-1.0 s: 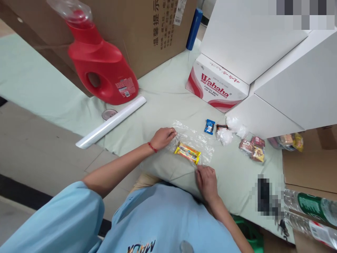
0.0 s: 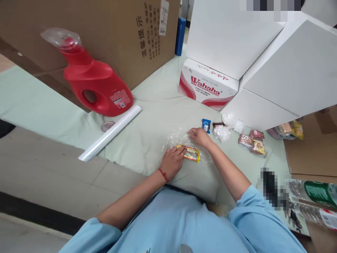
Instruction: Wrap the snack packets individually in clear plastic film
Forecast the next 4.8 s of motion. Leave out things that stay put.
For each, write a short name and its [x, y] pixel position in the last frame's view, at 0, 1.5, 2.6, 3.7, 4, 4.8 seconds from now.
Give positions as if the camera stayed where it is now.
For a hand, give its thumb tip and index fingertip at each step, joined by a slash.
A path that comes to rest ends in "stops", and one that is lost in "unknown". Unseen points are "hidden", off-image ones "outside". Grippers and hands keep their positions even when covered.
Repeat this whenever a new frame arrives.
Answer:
yellow snack bar pair: [190, 153] [189, 151] [183, 148] [249, 160] [249, 156] [255, 157]
clear plastic film sheet: [188, 147] [192, 154] [179, 151] [249, 160] [248, 156] [253, 157]
left hand: [183, 156]/[188, 150] [190, 161]/[189, 148] [167, 163]/[171, 162] [186, 156]/[183, 150] [167, 154]/[165, 144] [167, 156]/[164, 146]
right hand: [190, 136]/[189, 133] [207, 157]/[210, 153] [181, 153]/[183, 145] [254, 157]/[258, 160] [253, 156]/[266, 159] [229, 135]/[227, 136]

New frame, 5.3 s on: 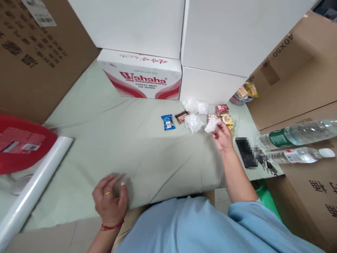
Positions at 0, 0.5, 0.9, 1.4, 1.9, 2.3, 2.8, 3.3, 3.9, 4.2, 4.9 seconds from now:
clear plastic film sheet: [212, 124] [176, 158] [180, 164] [178, 160] [171, 161] [172, 157] [164, 158] [169, 160] [169, 164] [161, 163] [167, 167]
left hand: [125, 182]/[122, 178] [175, 162]/[173, 164] [178, 162]/[176, 166] [170, 161]/[167, 166] [168, 163]/[166, 164] [160, 158]/[153, 159] [162, 160]/[160, 163] [158, 160]/[155, 164] [153, 159]/[155, 165] [155, 160]/[161, 161] [168, 165]/[174, 163]
right hand: [212, 127]/[214, 127] [178, 159]/[180, 159] [182, 165]/[183, 166] [191, 160]/[191, 153] [180, 162]/[179, 162] [190, 162]/[183, 162] [177, 178]/[167, 178] [181, 160]/[182, 160] [183, 159]/[181, 159] [185, 159]/[182, 154] [172, 176]/[167, 161]

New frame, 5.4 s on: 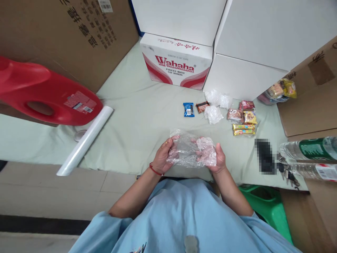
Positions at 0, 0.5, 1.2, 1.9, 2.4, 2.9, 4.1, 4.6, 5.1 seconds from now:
clear plastic film sheet: [191, 150] [186, 141] [184, 140] [183, 134] [180, 139] [180, 142] [178, 141] [179, 149] [182, 148]
left hand: [172, 139]/[178, 138] [164, 133]/[168, 132] [159, 132]/[163, 134] [167, 145]/[167, 148] [178, 142]/[175, 143] [162, 139]/[159, 140] [169, 150]/[173, 150] [147, 158]/[155, 154] [170, 140]/[167, 129]
right hand: [215, 142]/[200, 140] [223, 144]/[224, 140] [208, 140]/[208, 139] [182, 142]/[180, 141] [183, 144]/[182, 145] [199, 131]/[201, 134] [200, 137]/[204, 139] [202, 135]/[205, 136] [210, 140]/[209, 139]

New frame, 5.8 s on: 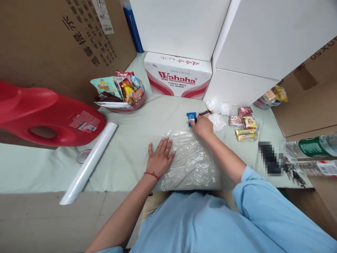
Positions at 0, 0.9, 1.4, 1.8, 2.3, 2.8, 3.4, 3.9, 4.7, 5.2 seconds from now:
clear plastic film sheet: [190, 160] [190, 160] [190, 160] [190, 160] [190, 160] [190, 160] [184, 149] [185, 144] [183, 150] [184, 152]
blue snack packet: [192, 118] [204, 105] [186, 131] [184, 150] [177, 152] [184, 152] [184, 152] [184, 152] [181, 153] [179, 155]
brown snack packet: [205, 113] [203, 112] [183, 139] [178, 152] [177, 156] hidden hidden hidden hidden hidden
right hand: [191, 120]/[197, 120] [201, 111]/[202, 108] [180, 142]/[182, 136] [186, 158]/[179, 143] [182, 156]/[179, 148] [198, 162]/[194, 151] [205, 158]/[201, 158] [199, 130]/[197, 127] [188, 151]/[180, 152] [187, 155]/[178, 157]

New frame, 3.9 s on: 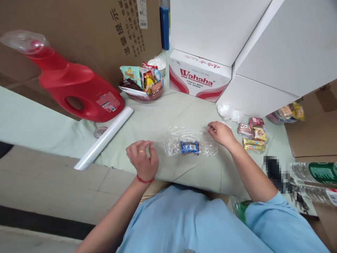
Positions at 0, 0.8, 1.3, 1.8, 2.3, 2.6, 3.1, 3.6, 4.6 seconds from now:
clear plastic film sheet: [191, 141] [188, 147] [188, 149] [186, 149] [188, 149] [193, 148] [194, 148] [182, 142] [235, 137]
blue snack packet: [190, 148] [186, 148] [184, 149] [185, 149] [184, 149] [191, 149] [189, 144] [181, 142] [237, 133]
left hand: [154, 148]/[156, 143] [185, 155]/[191, 149] [173, 144]/[173, 127] [159, 145]/[164, 147] [175, 147]/[174, 146] [186, 146]/[190, 142] [191, 156]/[195, 148] [188, 163]/[192, 152] [178, 164]/[179, 163]
right hand: [207, 130]/[206, 127] [193, 148]/[185, 147] [191, 152]/[183, 151] [192, 151]/[183, 150] [192, 151]/[182, 151] [193, 157]/[185, 147] [206, 153]/[205, 153] [180, 137]/[184, 136] [238, 134]/[234, 131]

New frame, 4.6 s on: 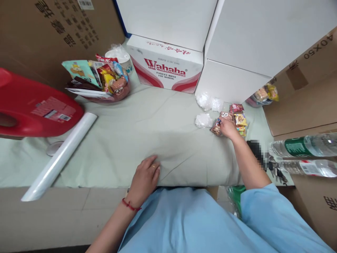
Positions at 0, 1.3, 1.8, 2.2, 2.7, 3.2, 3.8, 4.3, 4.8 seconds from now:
pink plastic bowl: [103, 92] [105, 91] [105, 90] [131, 124] [157, 112] [173, 91] [156, 112] [191, 155] [191, 157]
pile of assorted snack packets: [98, 77] [98, 78] [99, 78] [127, 119] [152, 108] [157, 93] [164, 103] stops
left hand: [158, 167]/[161, 165] [119, 113]/[117, 103] [120, 100]/[117, 95] [134, 145]/[131, 142] [144, 117]/[142, 121] [151, 91]/[148, 102] [134, 134]/[128, 136] [173, 179]/[179, 179] [173, 177]/[177, 178]

